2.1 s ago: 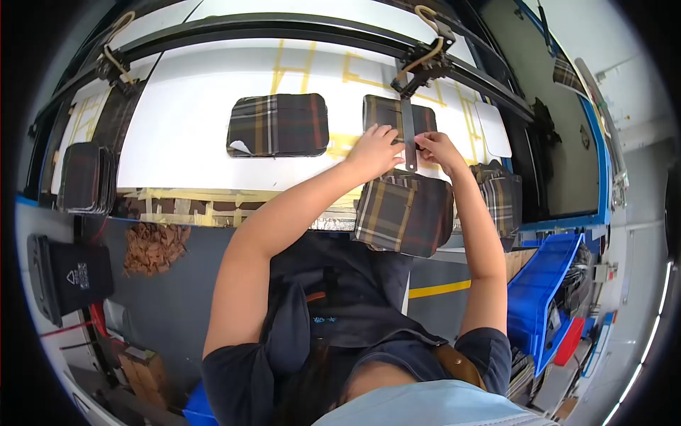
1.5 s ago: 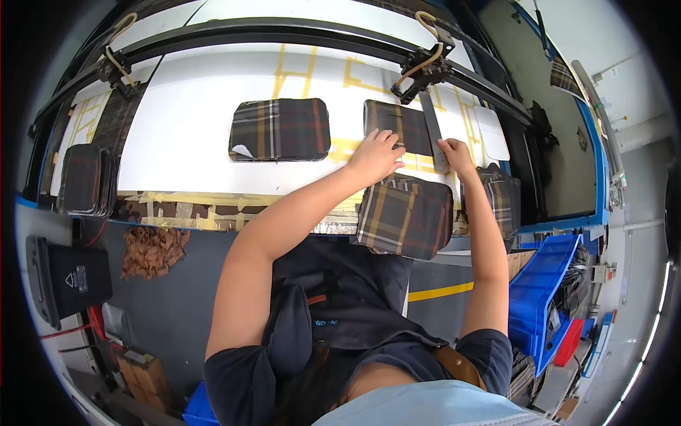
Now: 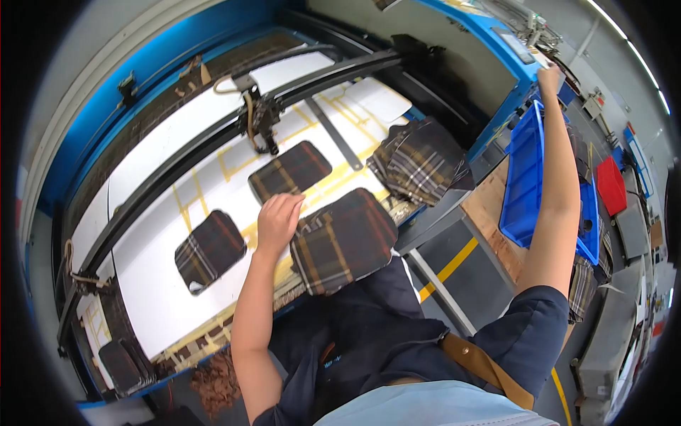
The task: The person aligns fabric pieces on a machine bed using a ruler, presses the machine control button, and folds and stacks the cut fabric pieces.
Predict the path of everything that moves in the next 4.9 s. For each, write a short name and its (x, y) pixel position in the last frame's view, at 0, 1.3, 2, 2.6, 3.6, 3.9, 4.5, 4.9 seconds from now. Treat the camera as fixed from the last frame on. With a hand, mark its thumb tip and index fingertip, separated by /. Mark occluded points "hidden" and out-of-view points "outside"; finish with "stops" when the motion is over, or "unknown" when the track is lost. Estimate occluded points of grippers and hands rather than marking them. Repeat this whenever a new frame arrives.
left hand: (301, 205)/(302, 200) (320, 225)/(315, 215) stops
right hand: (542, 69)/(551, 61) (356, 192)/(356, 199) stops

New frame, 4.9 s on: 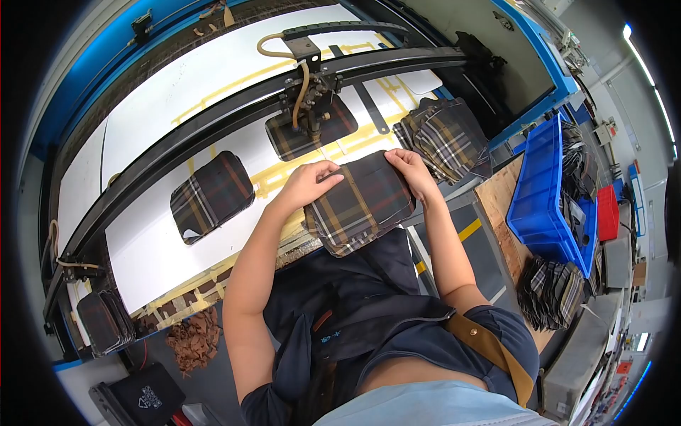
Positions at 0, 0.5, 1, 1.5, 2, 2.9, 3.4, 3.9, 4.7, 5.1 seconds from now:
steel ruler: (368, 101) (368, 101) (368, 101) (368, 101) (368, 101) (368, 101) (368, 101) (368, 101) (353, 90) (360, 84)
dark plaid fabric piece: (311, 128) (311, 128) (311, 128) (311, 128) (311, 127) (212, 184) (209, 192) stops
dark plaid fabric piece: (362, 198) (361, 198) (361, 198) (361, 198) (361, 198) (359, 199) (339, 169) (311, 126) stops
left hand: (340, 179)/(334, 172) (339, 179)/(334, 172) (339, 178)/(334, 173) (339, 178)/(335, 172) (267, 132)/(269, 127) (182, 203)/(176, 184) (253, 165)/(247, 151) (277, 146)/(275, 134) (310, 156)/(315, 144) (308, 158)/(315, 144)

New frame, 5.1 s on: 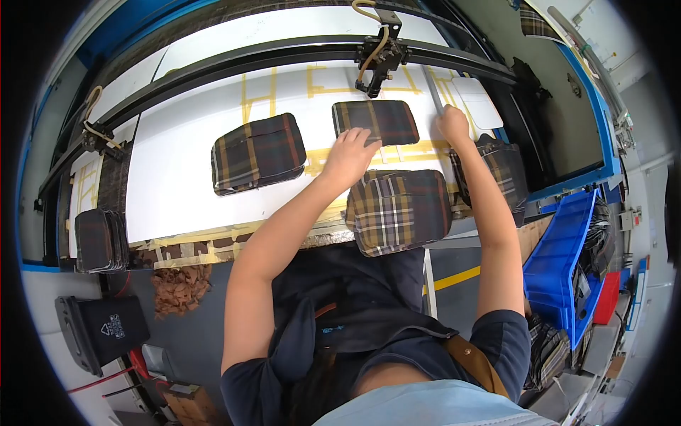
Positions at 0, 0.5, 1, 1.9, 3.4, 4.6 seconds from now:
steel ruler: (437, 101) (383, 124) (381, 122) (385, 125) stops
left hand: (368, 153)/(378, 142) (370, 153)/(376, 142) (372, 154)/(378, 142) (386, 162)/(386, 144) stops
right hand: (439, 118)/(440, 116) (388, 128)/(393, 123) (389, 141)/(390, 131) (408, 128)/(417, 133) (410, 131)/(420, 136) (394, 142)/(398, 137)

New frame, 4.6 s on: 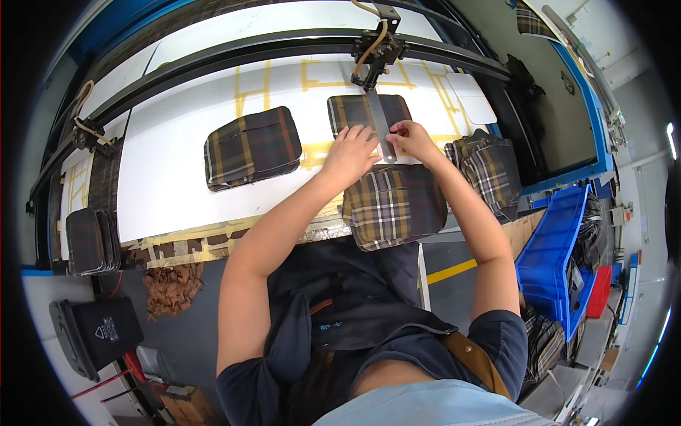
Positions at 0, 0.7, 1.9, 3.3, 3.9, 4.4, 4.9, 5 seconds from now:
steel ruler: (380, 121) (400, 109) (429, 118) stops
left hand: (378, 158)/(375, 139) (377, 158)/(375, 139) (380, 156)/(384, 140) (396, 175)/(387, 172) (397, 185)/(388, 171) (392, 195)/(374, 184) stops
right hand: (389, 136)/(394, 131) (411, 126)/(416, 132) (607, 153)/(608, 139) (429, 192)/(440, 173) (439, 182)/(441, 179) (436, 177)/(431, 180) stops

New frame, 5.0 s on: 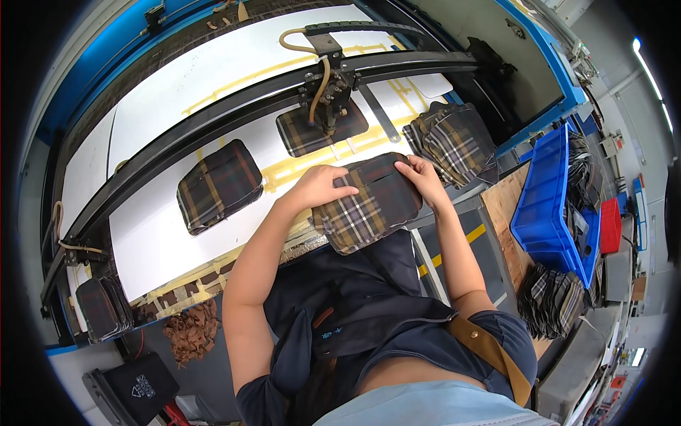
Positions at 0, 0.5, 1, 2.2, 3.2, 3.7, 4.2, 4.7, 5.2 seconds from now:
dark plaid fabric piece: (321, 127) (321, 127) (321, 127) (321, 127) (321, 127) (321, 127) (321, 127) (322, 124) (236, 157)
left hand: (356, 193)/(334, 187) (356, 193)/(334, 188) (356, 193)/(335, 188) (355, 193)/(335, 187) (355, 192)/(333, 188) (355, 192)/(333, 188) (330, 155)/(318, 141) (299, 133)/(294, 121) (211, 177)/(207, 151)

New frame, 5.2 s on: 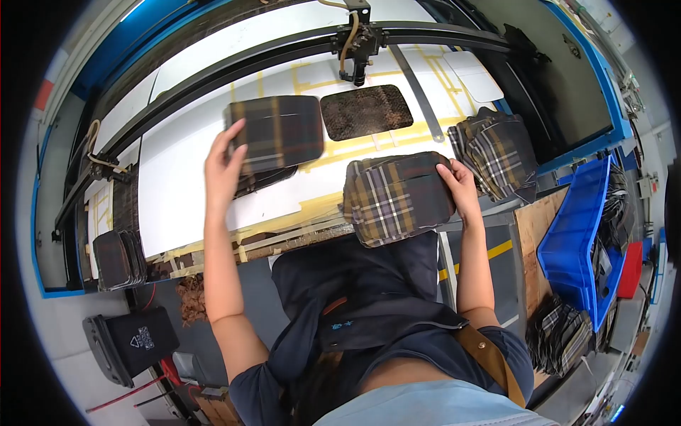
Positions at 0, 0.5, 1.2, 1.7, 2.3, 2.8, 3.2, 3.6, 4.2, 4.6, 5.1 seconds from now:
steel ruler: (418, 93) (418, 93) (418, 93) (418, 93) (406, 87) (372, 113) (360, 113) (364, 115) (371, 116) stops
dark plaid fabric piece: (275, 132) (253, 156) stops
plaid fabric piece with white stripes: (402, 197) (406, 192) (365, 112) (364, 111) (365, 110) (359, 108) (359, 108) (360, 108) (364, 110) stops
left hand: (246, 149)/(245, 123) (254, 160)/(241, 138) (331, 124)/(328, 110) (333, 124)/(333, 116) (371, 149)/(373, 133) (369, 147)/(367, 130) (368, 146)/(365, 130) (375, 152)/(376, 132) (376, 150)/(377, 132) (377, 150)/(377, 132) (373, 147)/(367, 128)
right hand: (438, 166)/(435, 169) (446, 170)/(450, 173) (398, 100)/(404, 90) (399, 100)/(401, 91) (424, 105)/(430, 104) (386, 109)/(389, 104) (376, 118)/(381, 113) (393, 116)/(388, 108) (400, 112)/(414, 116) (402, 112)/(415, 116) (406, 115)/(417, 120)

